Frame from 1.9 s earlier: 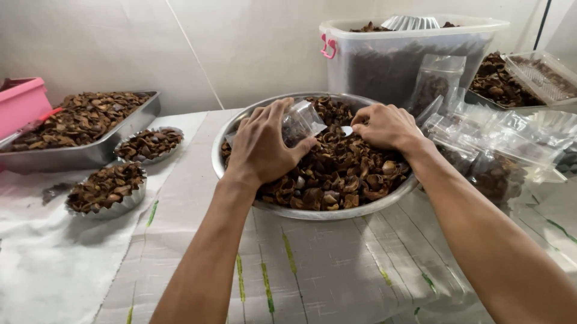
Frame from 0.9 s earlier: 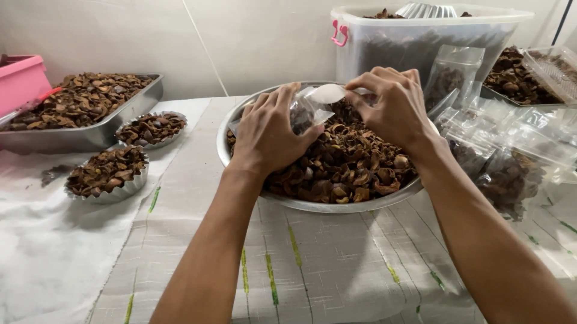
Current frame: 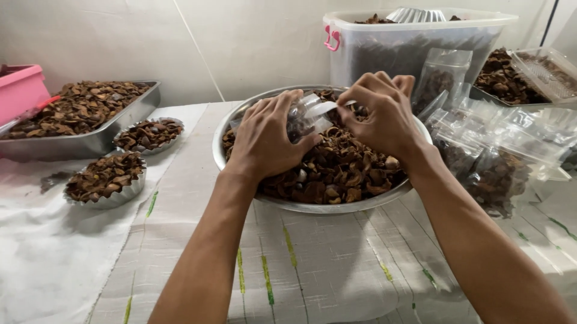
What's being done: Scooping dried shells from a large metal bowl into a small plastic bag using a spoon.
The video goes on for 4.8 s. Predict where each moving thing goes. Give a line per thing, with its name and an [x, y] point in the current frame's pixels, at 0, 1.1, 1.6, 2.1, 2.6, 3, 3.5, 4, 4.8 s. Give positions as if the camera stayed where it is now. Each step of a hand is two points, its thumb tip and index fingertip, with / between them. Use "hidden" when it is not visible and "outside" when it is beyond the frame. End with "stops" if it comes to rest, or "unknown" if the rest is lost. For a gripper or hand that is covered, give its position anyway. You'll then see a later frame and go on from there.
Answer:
white plastic spoon: [335, 105] [326, 114] [328, 111] [336, 121] [353, 125] [352, 125] [353, 114] [351, 95] [348, 125]
small clear zip bag of shells: [305, 118] [307, 124] [310, 120] [310, 122] [306, 121] [307, 122] [303, 120] [304, 119] [297, 92]
left hand: [318, 139]/[299, 94] [321, 143]/[308, 98] [320, 139]/[308, 91] [321, 142]/[310, 93] [316, 145]/[302, 97] [322, 143]/[303, 98] [317, 139]/[297, 94] [319, 140]/[299, 94] [320, 92]/[296, 53]
right hand: [341, 112]/[341, 106] [332, 117]/[330, 114] [338, 111]/[330, 110] [342, 125]/[339, 123] [357, 124]/[356, 128] [353, 122]/[349, 129] [353, 108]/[353, 118] [355, 97]/[355, 97] [348, 121]/[348, 119]

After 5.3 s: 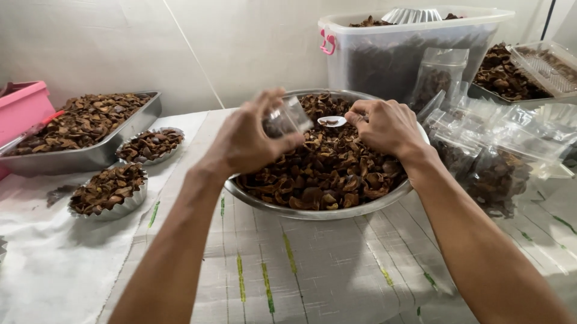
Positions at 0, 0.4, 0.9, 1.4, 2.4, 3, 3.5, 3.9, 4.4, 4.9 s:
white plastic spoon: [345, 120] [330, 120] [328, 114] [325, 121] [349, 125] [335, 104] [338, 102] [344, 136] [349, 123] [346, 115]
small clear zip bag of shells: [283, 120] [300, 131] stops
left hand: [298, 142]/[283, 91] [319, 147]/[303, 104] [311, 143]/[301, 99] [321, 147]/[298, 101] [315, 147]/[296, 104] [313, 142]/[293, 102] [311, 144]/[296, 103] [310, 144]/[294, 103] [315, 148]/[296, 106] [315, 146]/[294, 104]
right hand: [345, 116]/[349, 111] [336, 118]/[335, 121] [335, 118]/[334, 115] [331, 123]/[331, 121] [346, 121]/[347, 129] [337, 109]/[336, 103] [344, 106]/[343, 102] [346, 136]/[345, 138] [349, 121]/[347, 124] [343, 114]/[344, 116]

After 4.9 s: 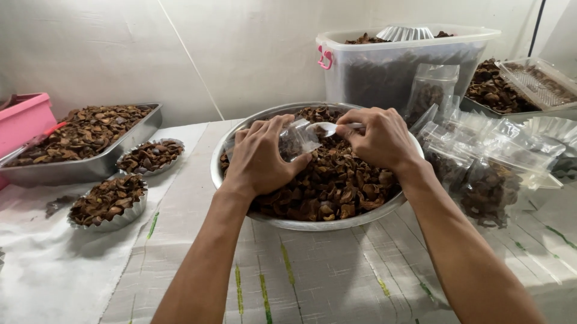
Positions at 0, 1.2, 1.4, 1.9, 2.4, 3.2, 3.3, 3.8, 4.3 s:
white plastic spoon: [341, 128] [338, 143] [342, 132] [330, 109] [319, 128] [336, 114] [331, 124] [332, 118] [319, 128]
left hand: [311, 158]/[291, 117] [314, 149]/[299, 102] [312, 157]/[300, 112] [301, 152]/[290, 106] [301, 155]/[294, 103] [301, 152]/[289, 107] stops
right hand: [338, 127]/[339, 129] [337, 140]/[339, 148] [343, 129]/[343, 136] [337, 114]/[336, 110] [328, 131]/[325, 128] [344, 117]/[342, 114] [340, 126]/[338, 123] [340, 121]/[338, 117] [327, 132]/[324, 129]

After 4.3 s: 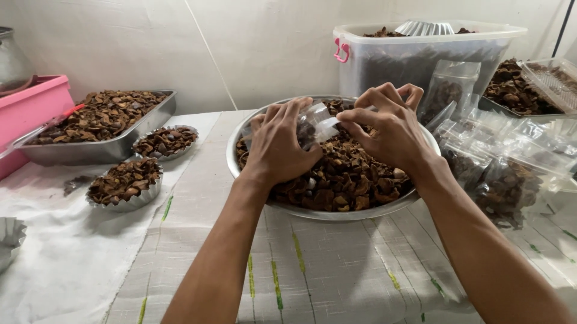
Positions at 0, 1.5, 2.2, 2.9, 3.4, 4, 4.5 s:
white plastic spoon: [337, 120] [357, 139] [345, 119] [353, 141] [359, 128] [344, 119] [363, 139]
small clear zip bag of shells: [313, 125] [313, 127] [310, 128] [314, 127] [313, 129] [315, 128] [277, 110]
left hand: [318, 147]/[310, 101] [320, 148]/[308, 104] [329, 146]/[306, 105] [326, 148]/[307, 105] [326, 149]/[307, 110] [329, 146]/[307, 107] [281, 82]/[272, 76]
right hand: [345, 123]/[342, 120] [357, 137]/[358, 144] [347, 120]/[344, 117] [353, 142]/[351, 144] [360, 128]/[356, 129] [346, 120]/[342, 112] [362, 135]/[365, 139]

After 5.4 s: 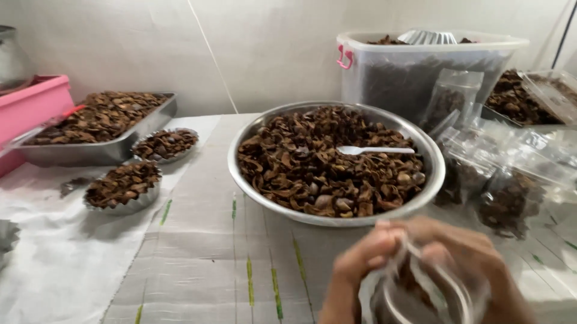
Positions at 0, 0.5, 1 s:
small clear zip bag of shells: [419, 288] [462, 303] [526, 119]
left hand: [411, 291]/[396, 238] [440, 297]/[432, 283] outside/[475, 310]

